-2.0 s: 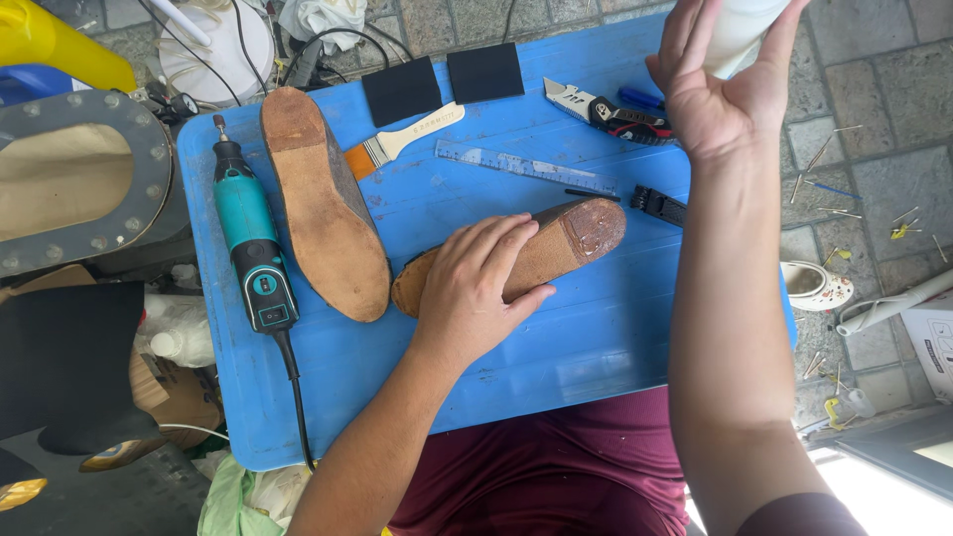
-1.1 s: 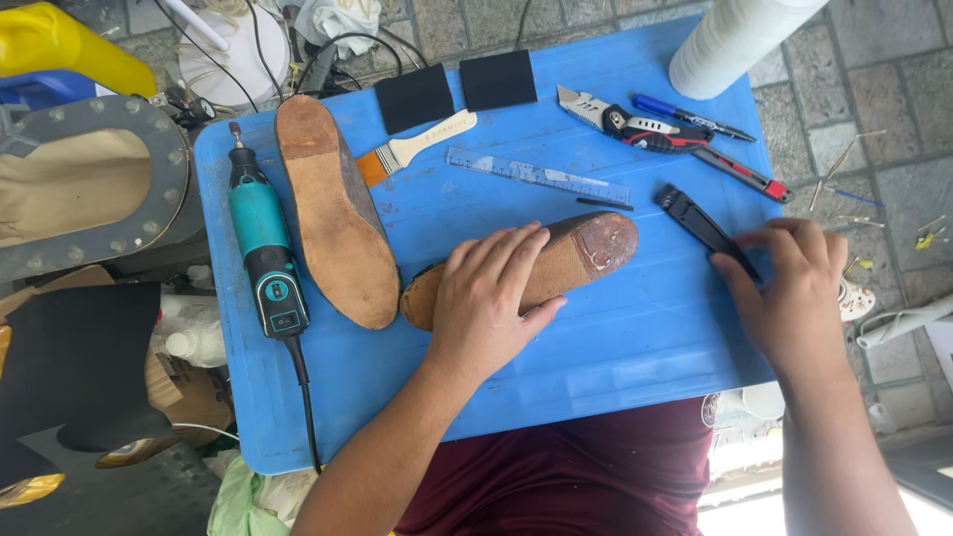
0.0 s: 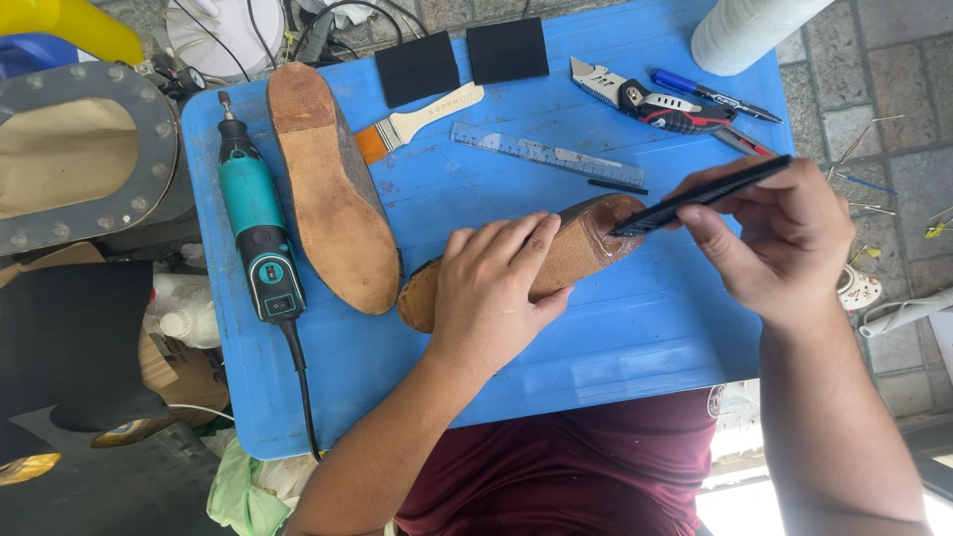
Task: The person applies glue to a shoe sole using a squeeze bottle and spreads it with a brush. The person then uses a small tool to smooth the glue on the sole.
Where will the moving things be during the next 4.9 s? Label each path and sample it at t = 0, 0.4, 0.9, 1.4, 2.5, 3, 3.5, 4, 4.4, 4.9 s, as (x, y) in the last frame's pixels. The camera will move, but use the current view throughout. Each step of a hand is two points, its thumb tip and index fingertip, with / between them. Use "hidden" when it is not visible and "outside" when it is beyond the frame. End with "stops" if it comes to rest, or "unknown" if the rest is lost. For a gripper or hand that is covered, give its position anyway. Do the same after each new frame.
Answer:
black long-handled glue brush: (700, 195) (650, 168) (631, 265) (653, 236) (652, 251) (664, 251) (659, 247) (669, 251) (675, 250) (679, 250)
right hand: (691, 214)/(728, 186) (643, 189)/(667, 153) (620, 270)/(653, 255) (645, 240)/(683, 223) (644, 248)/(671, 244) (658, 249)/(690, 238) (655, 239)/(687, 234) (665, 231)/(691, 235) (678, 228)/(699, 235) (680, 229)/(701, 235)

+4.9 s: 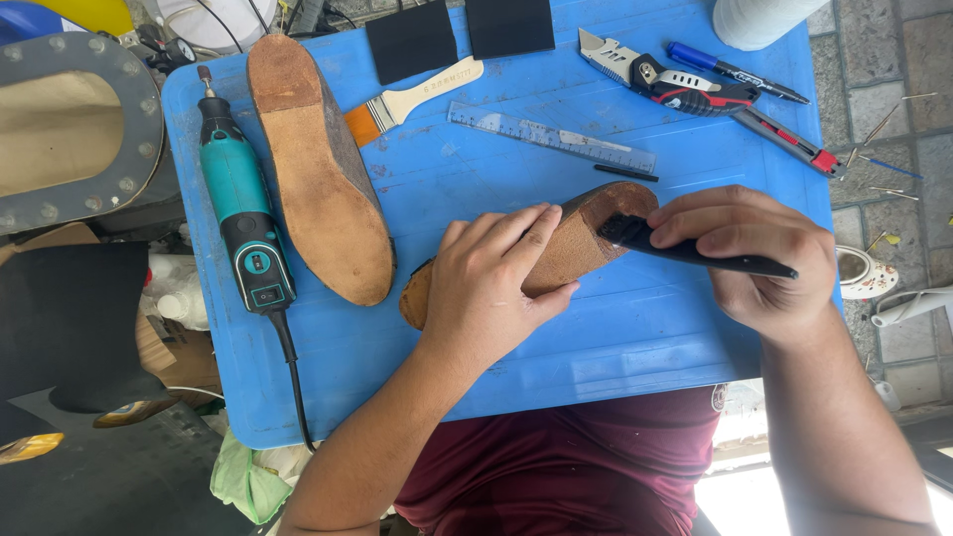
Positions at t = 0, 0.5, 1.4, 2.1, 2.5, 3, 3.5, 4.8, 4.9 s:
black long-handled glue brush: (692, 252) (682, 266) (683, 261) (712, 261) (703, 257) (687, 276) (676, 269) (702, 235) (707, 224)
right hand: (693, 224)/(717, 233) (675, 257)/(707, 252) (680, 246)/(710, 243) (715, 231)/(730, 242) (700, 234)/(719, 238) (666, 276)/(708, 256) (658, 272)/(696, 252) (702, 218)/(713, 223) (708, 209)/(724, 211)

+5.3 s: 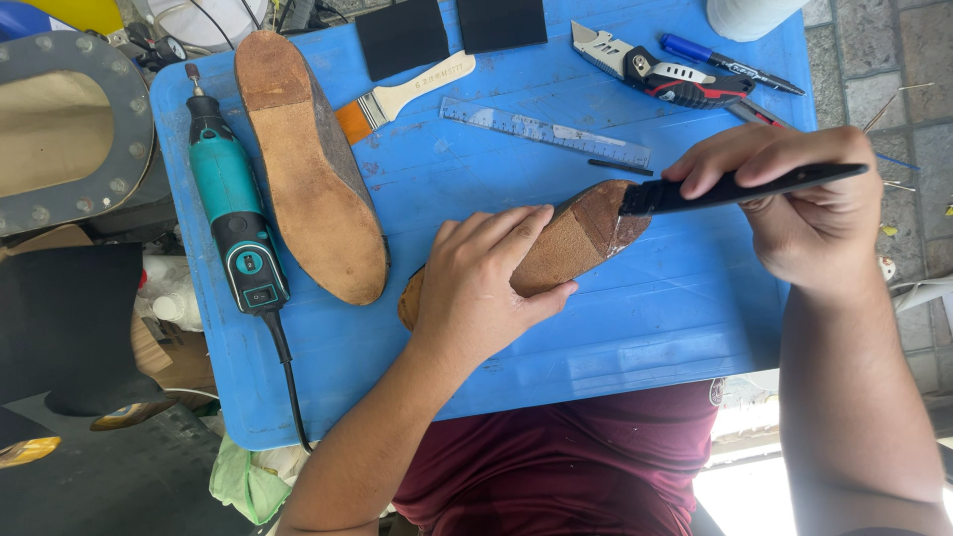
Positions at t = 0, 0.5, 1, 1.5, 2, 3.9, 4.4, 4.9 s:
black long-handled glue brush: (736, 186) (722, 215) (729, 189) (707, 205) (738, 186) (675, 124) (673, 141) (692, 180)
right hand: (721, 178)/(760, 160) (707, 214)/(776, 200) (708, 190)/(779, 165) (697, 202)/(763, 177) (719, 184)/(788, 174) (672, 125)/(690, 79) (671, 151)/(698, 105) (684, 182)/(738, 158)

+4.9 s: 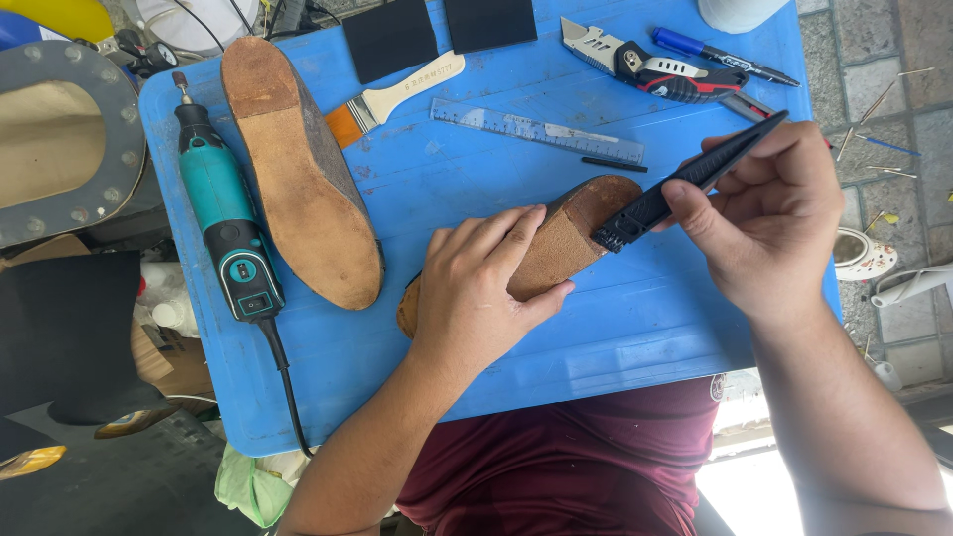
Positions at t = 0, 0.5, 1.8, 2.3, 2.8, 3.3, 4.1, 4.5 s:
white plastic glue squeeze bottle: (739, 10) (739, 10) (739, 10) outside (775, 34) (739, 48) (739, 45) (783, 46)
black long-handled glue brush: (689, 179) (719, 153) (773, 74) (775, 44) (797, 106) (769, 119) (767, 127) (795, 134)
upturned shoe with tan sole: (539, 252) (537, 254) (517, 237) stops
left hand: (569, 290)/(538, 210) (568, 291)/(538, 211) (551, 262)/(507, 196) (553, 266)/(508, 197) stops
right hand: (681, 181)/(735, 156) (712, 151)/(774, 138) outside outside (713, 101)/(730, 69) (675, 118)/(712, 51) (666, 128)/(713, 48) (691, 121)/(735, 52)

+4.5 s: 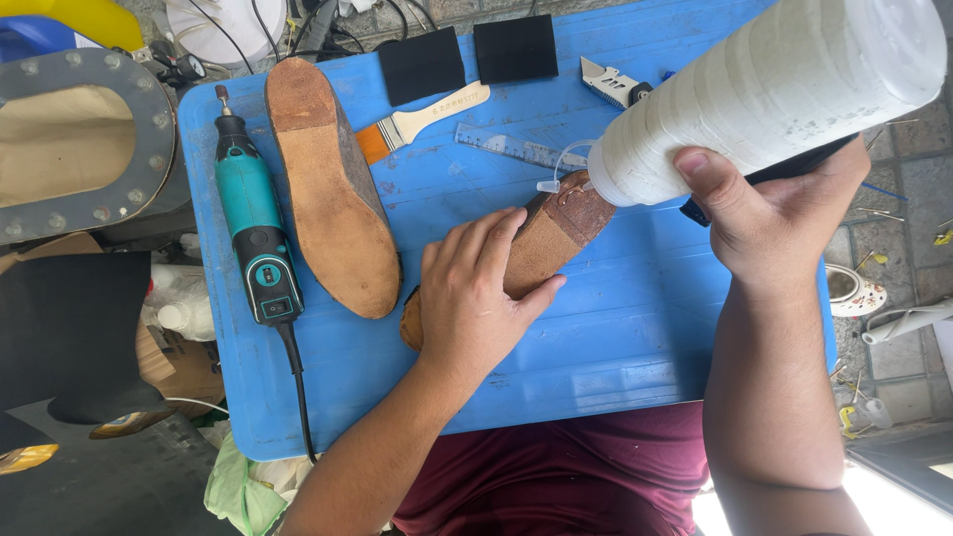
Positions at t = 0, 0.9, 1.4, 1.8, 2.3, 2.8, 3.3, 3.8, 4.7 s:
white plastic glue squeeze bottle: (767, 97) (798, 103) (785, 107) (776, 107) (819, 116) (759, 55) outside (730, 27) (730, 27)
black long-handled glue brush: (779, 171) (799, 178) (749, 199) (742, 198) (807, 194) (733, 186) (757, 45) (726, 189) (645, 229)
right hand: (688, 155)/(728, 97) (726, 146)/(761, 106) (802, 118)/(745, 114) (778, 123)/(741, 119) (765, 156)/(795, 127) (861, 56)/(747, 52) outside (843, 132)/(747, 150) (609, 226)/(624, 212)

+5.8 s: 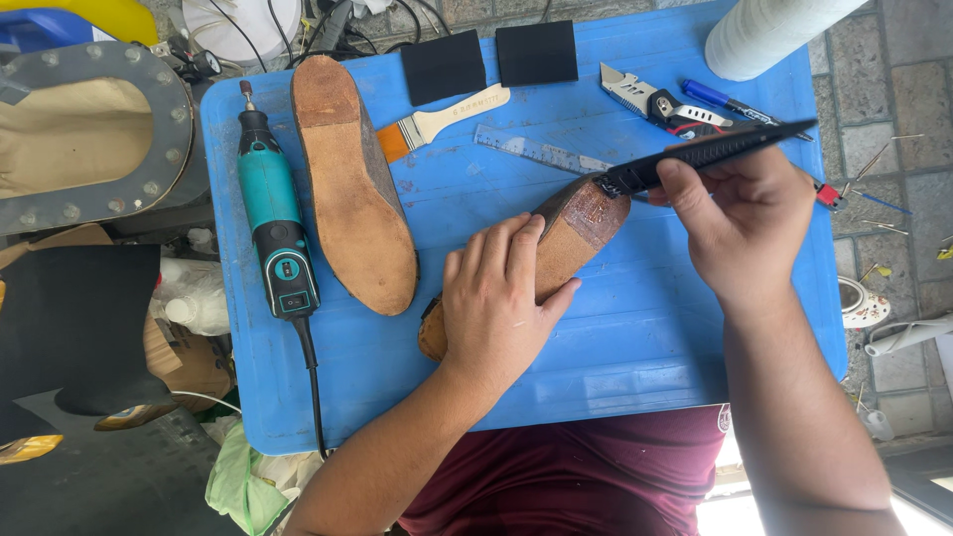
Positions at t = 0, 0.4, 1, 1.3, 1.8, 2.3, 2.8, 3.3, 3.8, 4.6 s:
black long-handled glue brush: (703, 153) (649, 254) (724, 174) (713, 215) (711, 243) (701, 228) (666, 241) (676, 247) (720, 251) (645, 124)
right hand: (664, 166)/(679, 156) (626, 238)/(640, 224) (695, 170)/(698, 172) (684, 204)/(692, 209) (684, 232)/(680, 217) (685, 222)/(678, 207) (676, 248)/(651, 228) (688, 249)/(659, 231) (727, 250)/(685, 236) (615, 152)/(628, 137)

